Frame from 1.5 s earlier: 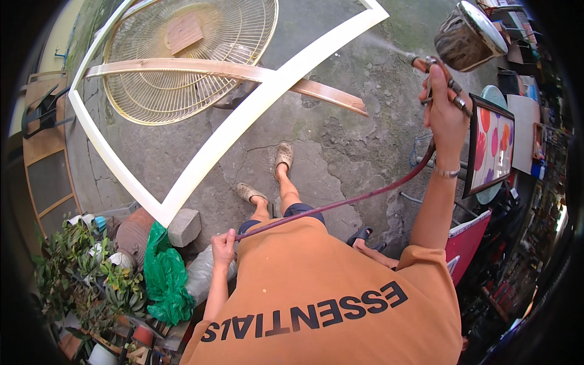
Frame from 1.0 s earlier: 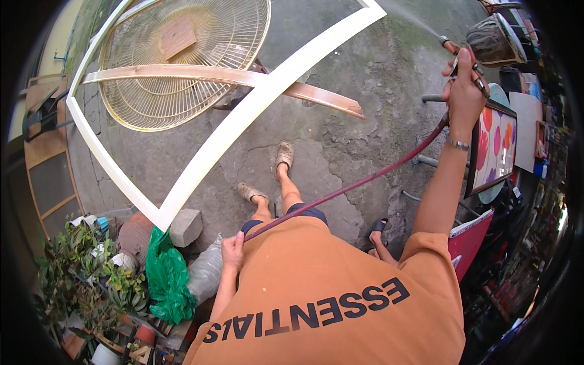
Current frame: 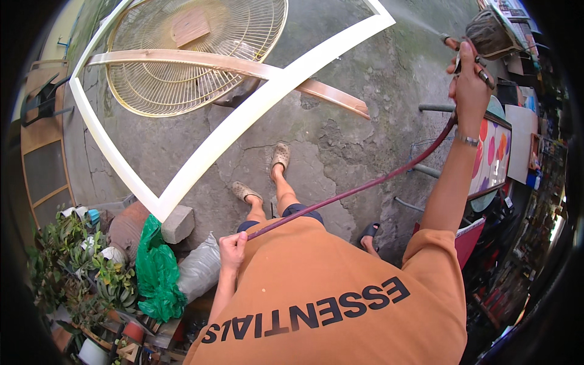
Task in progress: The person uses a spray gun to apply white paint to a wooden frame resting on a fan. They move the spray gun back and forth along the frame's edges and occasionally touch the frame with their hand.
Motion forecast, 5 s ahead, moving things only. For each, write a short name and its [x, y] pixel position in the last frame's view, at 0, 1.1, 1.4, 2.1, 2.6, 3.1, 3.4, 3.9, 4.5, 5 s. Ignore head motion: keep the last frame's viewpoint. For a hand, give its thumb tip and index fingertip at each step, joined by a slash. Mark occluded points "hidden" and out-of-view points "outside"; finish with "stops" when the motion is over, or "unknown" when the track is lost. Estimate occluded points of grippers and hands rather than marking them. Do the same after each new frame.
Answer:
metal spray gun with paint cup: [479, 47] [438, 82] [466, 53] [412, 139] [366, 166] [469, 94] [395, 131] [252, 251] [337, 181] [434, 134]
red air hose: [360, 188] [322, 228] [348, 194] [293, 250] [275, 259] [298, 233] [265, 264] [224, 283] [250, 271] [267, 252]
left hand: [245, 232]/[243, 242] [225, 238]/[223, 247] [239, 238]/[238, 246] [203, 241]/[202, 249] [197, 242]/[196, 250] [208, 246]/[206, 254] [189, 246]/[190, 253] [173, 252]/[174, 259] [186, 254]/[185, 260] [194, 256]/[193, 263]
right hand: [466, 45]/[452, 47] [412, 104]/[400, 97] [450, 51]/[437, 50] [381, 164]/[374, 150] [325, 203]/[323, 187] [434, 87]/[426, 83] [364, 153]/[356, 142] [232, 272]/[236, 254] [303, 201]/[304, 183] [400, 131]/[393, 119]

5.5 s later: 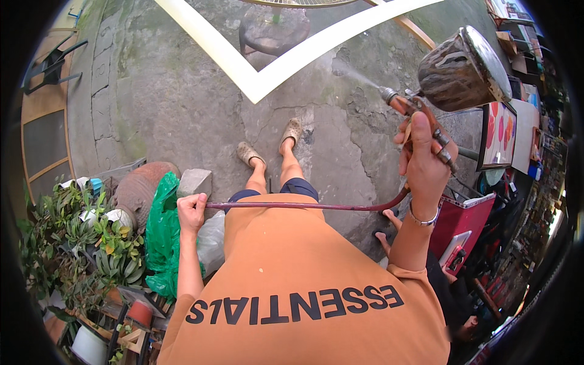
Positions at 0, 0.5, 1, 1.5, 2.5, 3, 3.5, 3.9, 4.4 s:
metal spray gun with paint cup: [443, 93] [373, 148] [464, 63] [464, 61] [444, 113] [369, 159] [469, 74] [491, 38] [503, 26]
red air hose: [310, 206] [267, 228] [325, 189] [325, 198] [292, 211] [260, 229] [346, 183] [413, 126] [432, 108]
left hand: [205, 192]/[199, 206] [194, 197]/[189, 209] [216, 197]/[209, 208] [213, 194]/[209, 205] [198, 195]/[192, 207] [191, 192]/[184, 204] [231, 185]/[222, 197] [279, 173]/[269, 186] [297, 159]/[288, 172]
right hand: [417, 113]/[405, 105] [326, 197]/[326, 183] [441, 69]/[432, 64] [442, 73]/[429, 70] [400, 129]/[399, 115] [322, 209]/[330, 204] [447, 87]/[437, 81] [479, 37]/[469, 37] [496, 22]/[486, 21]

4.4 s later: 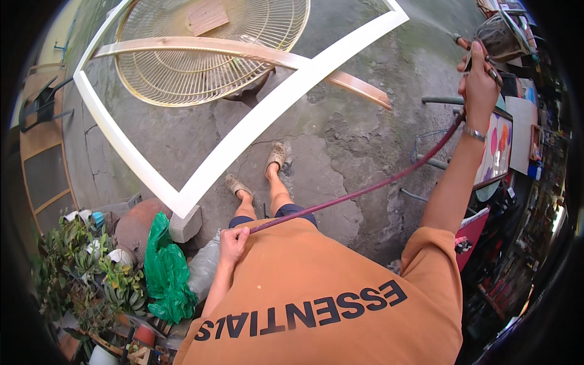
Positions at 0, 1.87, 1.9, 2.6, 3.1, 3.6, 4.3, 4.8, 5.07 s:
metal spray gun with paint cup: [487, 49] [353, 279] [357, 277] [414, 226] [420, 217] [436, 213] [472, 223] [439, 165] [475, 97]
red air hose: [365, 191] [255, 284] [257, 283] [305, 263] [317, 257] [330, 242] [280, 260] [290, 257] [324, 233]
white wooden frame: [116, 141] [130, 142] [131, 141] [228, 133] [291, 102] stops
round wire fan grille: [210, 32] [202, 26] [203, 24] [205, 21] [200, 24] [201, 31] stops
bare wooden strip: [242, 49] [216, 49] [217, 46] [225, 24] [215, 41] [207, 64] stops
white-painted wooden strip: hidden outside outside [157, 3] [140, 42] [139, 57] stops
left hand: [247, 228]/[243, 236] [143, 111]/[152, 92] [143, 112]/[154, 91] [186, 115]/[214, 90] [240, 89]/[255, 71] [346, 212]/[344, 221] [192, 221]/[196, 234] [190, 233]/[192, 247] [209, 239]/[212, 253]
right hand: [477, 45]/[462, 44] [308, 303]/[310, 270] [310, 301]/[312, 267] [371, 262]/[363, 226] [387, 253]/[372, 216] [387, 244]/[377, 205] [431, 238]/[426, 211] [400, 192]/[392, 173] [451, 105]/[437, 101]

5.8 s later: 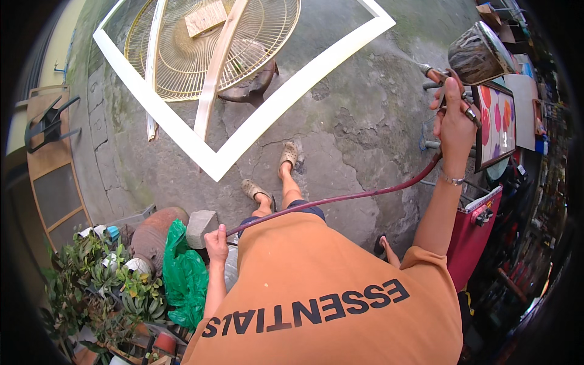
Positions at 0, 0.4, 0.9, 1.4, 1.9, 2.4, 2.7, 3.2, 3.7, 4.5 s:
metal spray gun with paint cup: [466, 69] [436, 115] [431, 113] [463, 52] [462, 68] [418, 135] [444, 85] [485, 42] [436, 69] [445, 59]
red air hose: [347, 197] [314, 224] [315, 227] [358, 178] [347, 192] [310, 232] [334, 209] [365, 166] [324, 217] [318, 212]
left hand: [222, 224]/[223, 241] [208, 228]/[210, 244] [213, 226]/[210, 242] [239, 226]/[235, 243] [224, 224]/[221, 241] [210, 225]/[208, 242] [225, 225]/[220, 240] [246, 224]/[242, 240] [220, 226]/[218, 239] [220, 230]/[217, 241]
right hand: [449, 79]/[435, 87] [408, 140]/[396, 130] [401, 144]/[392, 134] [447, 58]/[437, 60] [448, 78]/[434, 80] [388, 177]/[377, 163] [419, 106]/[410, 101] [465, 41]/[455, 40] [411, 97]/[400, 92] [417, 71]/[410, 71]

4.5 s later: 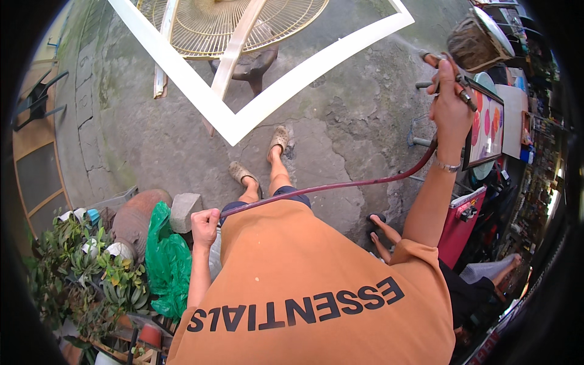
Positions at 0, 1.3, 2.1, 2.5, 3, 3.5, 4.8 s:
metal spray gun with paint cup: [464, 57] [354, 167] [424, 116] [340, 176] [414, 97] [462, 129] [454, 87]
red air hose: [338, 185] [262, 242] [281, 232] [252, 246] [280, 230] [290, 228] [330, 199]
left hand: [217, 208]/[212, 221] [190, 221]/[185, 233] [193, 220]/[192, 230] [184, 220]/[181, 232] [193, 223]/[192, 233] [193, 220]/[191, 230] [222, 214]/[218, 224]
right hand: [442, 63]/[432, 62] [310, 220]/[315, 205] [391, 140]/[384, 127] [292, 229]/[297, 213] [374, 122]/[371, 111] [430, 134]/[422, 124] [427, 100]/[420, 93]

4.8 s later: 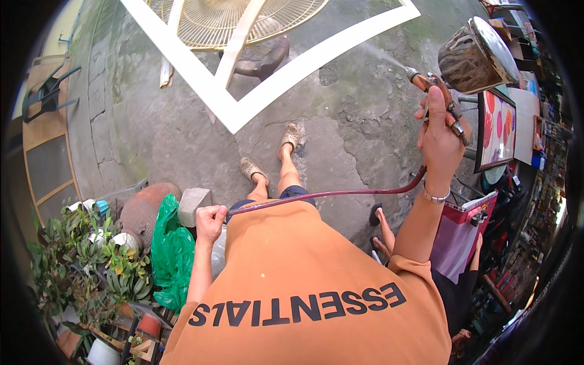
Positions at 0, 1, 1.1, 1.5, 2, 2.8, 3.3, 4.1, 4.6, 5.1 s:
metal spray gun with paint cup: [459, 75] [466, 39] [457, 45] [390, 103] [393, 143] [487, 51] [474, 87] [442, 120] [445, 125] [445, 130]
red air hose: [333, 193] [358, 173] [344, 181] [285, 214] [284, 223] [379, 141] [325, 130] [307, 158] [299, 154] [309, 160]
white wooden frame: [324, 52] [324, 52] [324, 52] [324, 52] [324, 52] [324, 52] [324, 52] [341, 46] [361, 11] outside
round wire fan grille: [237, 9] [237, 9] [237, 9] [237, 9] [237, 9] [237, 9] [237, 9] outside outside outside
bare wooden strip: [243, 26] [243, 26] [243, 26] [243, 26] [243, 26] [243, 26] [243, 26] outside outside outside
white-painted wooden strip: [173, 23] [173, 23] [173, 23] [173, 23] [173, 23] [173, 23] [173, 23] outside outside outside
left hand: [225, 207]/[222, 217] [241, 193]/[237, 205] [233, 194]/[231, 206] [208, 202]/[204, 213] [214, 199]/[209, 208] [259, 184]/[254, 196] [195, 145]/[196, 143] [175, 83]/[178, 82] [227, 83]/[221, 82] [294, 68]/[288, 71]
right hand: [432, 88]/[425, 83] [451, 51]/[439, 53] [439, 64]/[426, 63] [339, 167]/[344, 158] [339, 200]/[348, 188] [472, 54]/[464, 51] [454, 84]/[447, 77] [422, 119]/[413, 110] [423, 128]/[413, 117] [423, 135]/[413, 123]

